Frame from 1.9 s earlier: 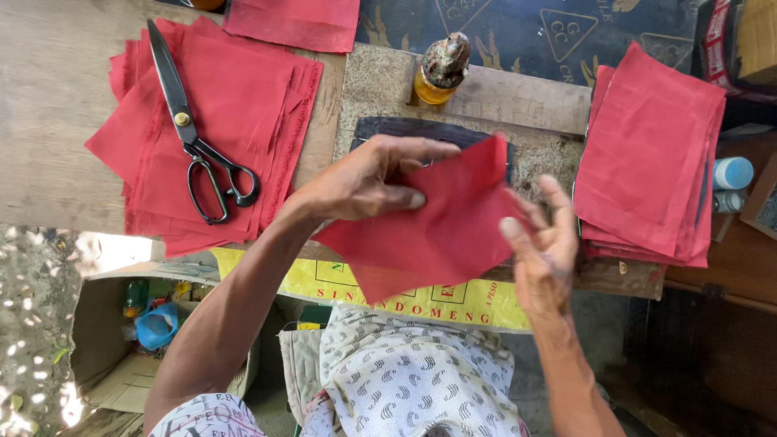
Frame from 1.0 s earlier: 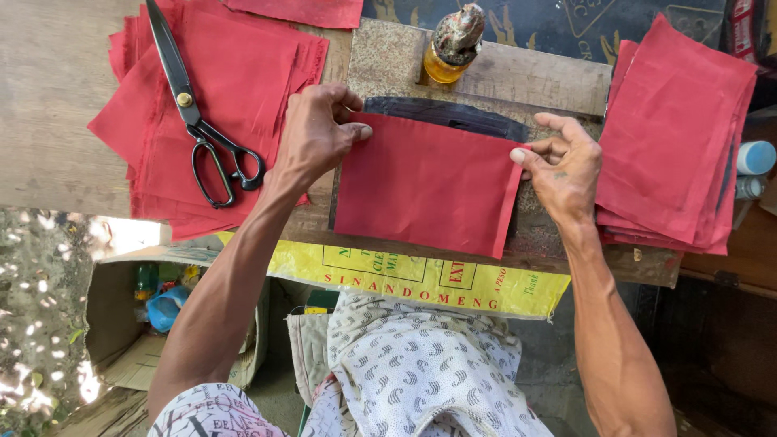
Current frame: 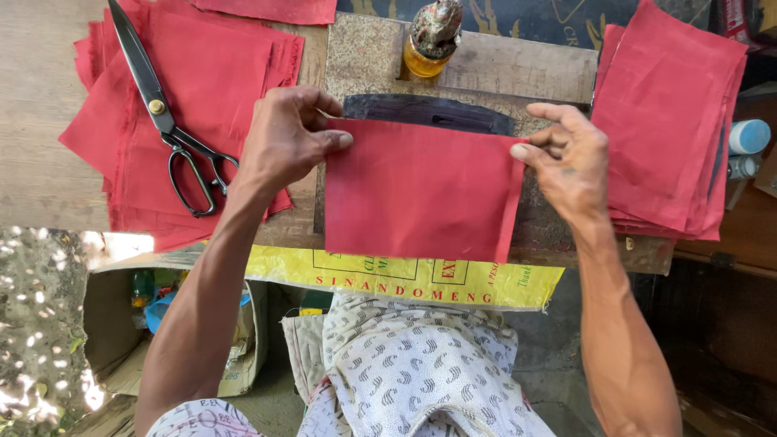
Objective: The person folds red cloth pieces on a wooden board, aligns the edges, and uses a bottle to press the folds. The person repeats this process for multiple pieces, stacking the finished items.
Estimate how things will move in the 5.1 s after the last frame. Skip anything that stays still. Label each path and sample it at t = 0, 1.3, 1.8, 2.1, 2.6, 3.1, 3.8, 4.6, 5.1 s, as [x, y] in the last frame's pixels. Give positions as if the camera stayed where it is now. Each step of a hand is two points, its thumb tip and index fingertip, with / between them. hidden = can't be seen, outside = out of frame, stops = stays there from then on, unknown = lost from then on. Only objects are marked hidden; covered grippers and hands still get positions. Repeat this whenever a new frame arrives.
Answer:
red rectangular cloth piece: [421, 191] [419, 164] [418, 163] [420, 164] [423, 162] [422, 160] [422, 160] [424, 157] [423, 166]
left hand: [348, 137]/[340, 111] [343, 110]/[330, 87] [344, 107]/[331, 82] [344, 108]/[333, 80] [347, 109]/[338, 79] [346, 104]/[336, 76] [347, 104]/[335, 80] [346, 103]/[335, 89] [349, 109]/[326, 84]
right hand: [513, 148]/[532, 107] [508, 122]/[528, 87] [508, 124]/[529, 88] [507, 123]/[531, 83] [508, 125]/[527, 80] [511, 124]/[531, 75] [513, 123]/[532, 85] [514, 121]/[539, 93] [508, 130]/[542, 107]

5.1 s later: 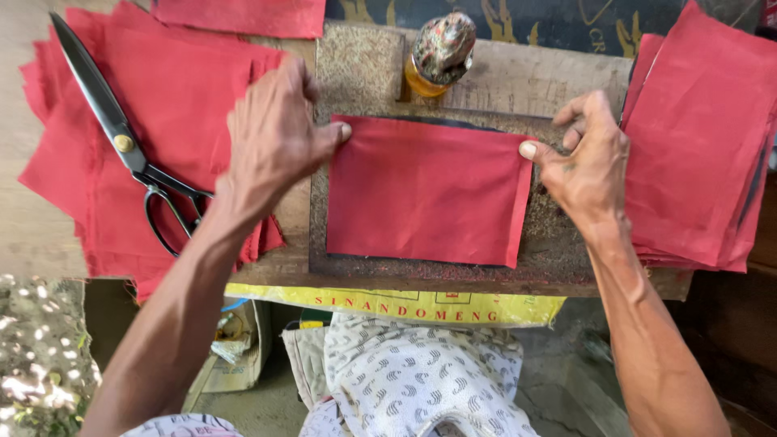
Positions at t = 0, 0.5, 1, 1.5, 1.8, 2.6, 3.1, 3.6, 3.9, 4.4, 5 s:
left hand: [342, 128]/[313, 100] [338, 136]/[352, 119] [340, 151]/[358, 118] [335, 151]/[359, 126] [332, 154]/[360, 130] [427, 187]/[424, 138] [418, 184]/[425, 136] [415, 185]/[388, 126] [445, 188]/[439, 131] [391, 181]/[350, 119] [350, 274]/[356, 270]
right hand: [522, 146]/[562, 122] [527, 146]/[522, 136] [521, 169]/[530, 119] [539, 179]/[539, 117] [518, 166]/[512, 115] [467, 183]/[466, 125] [459, 179]/[457, 115] [494, 179]/[508, 113] [466, 181]/[459, 122] [526, 188]/[544, 124] [514, 256]/[568, 208]

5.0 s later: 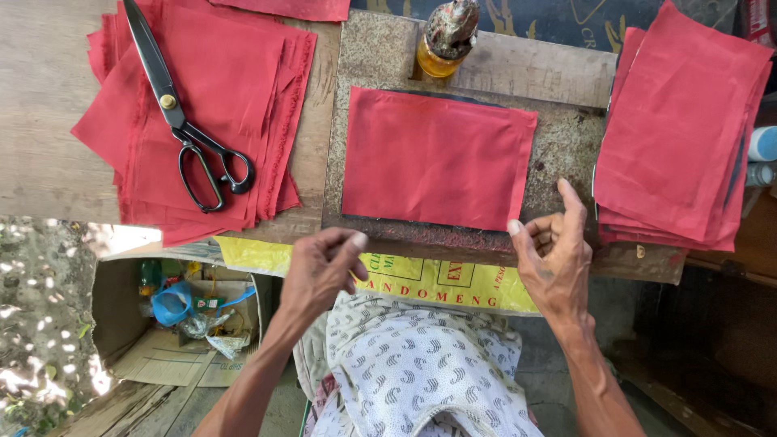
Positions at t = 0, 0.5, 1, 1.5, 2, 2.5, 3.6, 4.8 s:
left hand: [361, 237]/[366, 239] [431, 252]/[440, 236] [435, 253]/[441, 235] [429, 222]/[434, 236] [429, 217]/[435, 241] [428, 216]/[436, 240] [362, 209]/[373, 225] [374, 188]/[369, 187]
right hand: [513, 227]/[563, 182] [545, 203]/[570, 167] [541, 208]/[536, 169] [514, 225]/[544, 172] [452, 114]/[439, 95] [429, 146]/[449, 85] [424, 223]/[448, 107] [413, 165]/[418, 122]

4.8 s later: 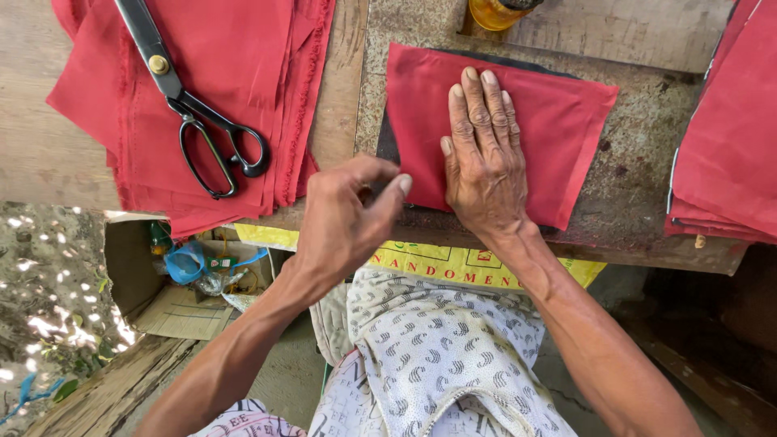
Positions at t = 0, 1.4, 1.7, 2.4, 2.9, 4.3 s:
left hand: [408, 176]/[400, 172] [397, 188]/[386, 202] [392, 191]/[383, 207] [388, 192]/[376, 208] [388, 194]/[379, 207] [387, 197]/[373, 211]
right hand: [448, 139]/[460, 87] [408, 195]/[443, 91] [405, 208]/[437, 94] [405, 182]/[429, 96] [396, 205]/[422, 97] [395, 147]/[397, 70]

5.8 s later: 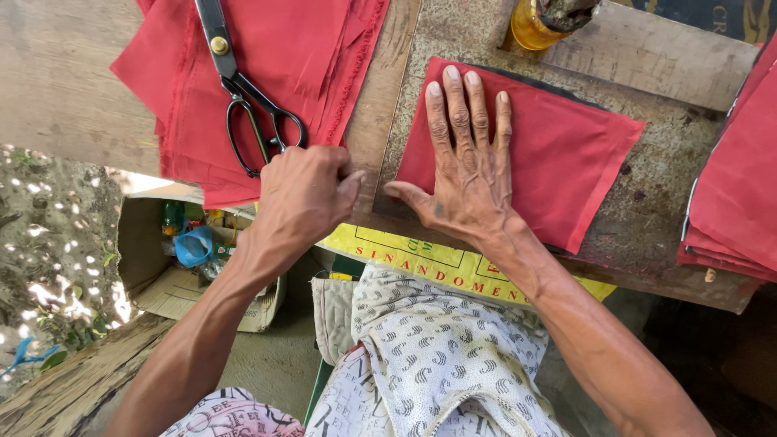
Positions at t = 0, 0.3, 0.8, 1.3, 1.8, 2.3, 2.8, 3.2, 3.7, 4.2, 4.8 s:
red rectangular cloth piece: [517, 155] [515, 158] [510, 168] [527, 133] [535, 132] [514, 134] [508, 138] [511, 138] [506, 138] [512, 139] [514, 139]
dark panel with white stitching: [544, 86] [544, 86] [541, 100] [544, 51] [542, 56] [509, 65] stops
left hand: [362, 177]/[346, 181] [402, 126]/[379, 113] [425, 141]/[392, 60] [491, 134]/[501, 69] [500, 168]/[510, 84] [501, 166]/[529, 123] [503, 186]/[532, 128] [507, 226]/[535, 139] [518, 226]/[545, 138] [539, 208]/[568, 126] [551, 201]/[583, 135]
right hand: [387, 185]/[439, 86] [372, 190]/[434, 86] [409, 248]/[385, 211] [403, 244]/[386, 211] [562, 209]/[615, 174] [553, 214]/[604, 165] [561, 223]/[606, 176] [563, 225]/[605, 178] [559, 225]/[600, 181] stops

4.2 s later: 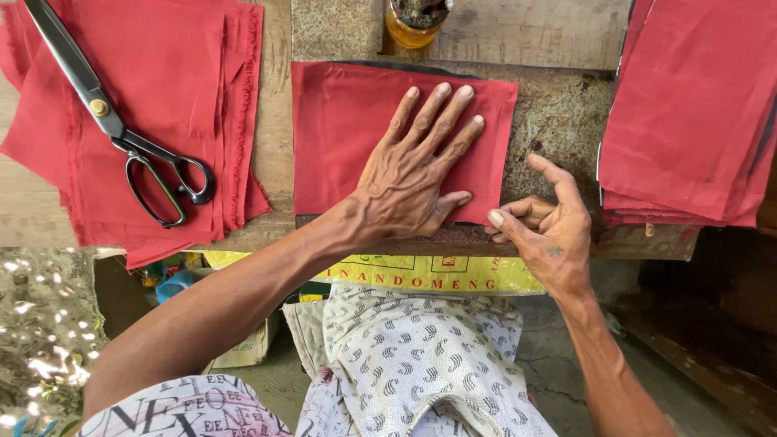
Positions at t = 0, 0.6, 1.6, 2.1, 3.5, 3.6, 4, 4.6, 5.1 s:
red rectangular cloth piece: [399, 143] [407, 142] [408, 143] [410, 144] [425, 151] stops
amber bottle with crusted top: [416, 18] [416, 18] [416, 18] [416, 18] [429, 3] outside [473, 212] [510, 212] [500, 213]
left hand: [468, 199]/[473, 113] [482, 188]/[494, 117] [468, 229]/[492, 123] [474, 226]/[494, 118] [447, 34]/outside [459, 17]/outside [482, 232]/[496, 177] [506, 224]/[537, 183] [495, 225]/[530, 183]
right hand: [496, 212]/[529, 158] [498, 212]/[531, 158] [493, 216]/[525, 166] [491, 215]/[525, 163] [488, 221]/[509, 118] [487, 222]/[509, 119] [501, 222]/[529, 109] [552, 150]/[548, 55] [538, 153]/[534, 59]

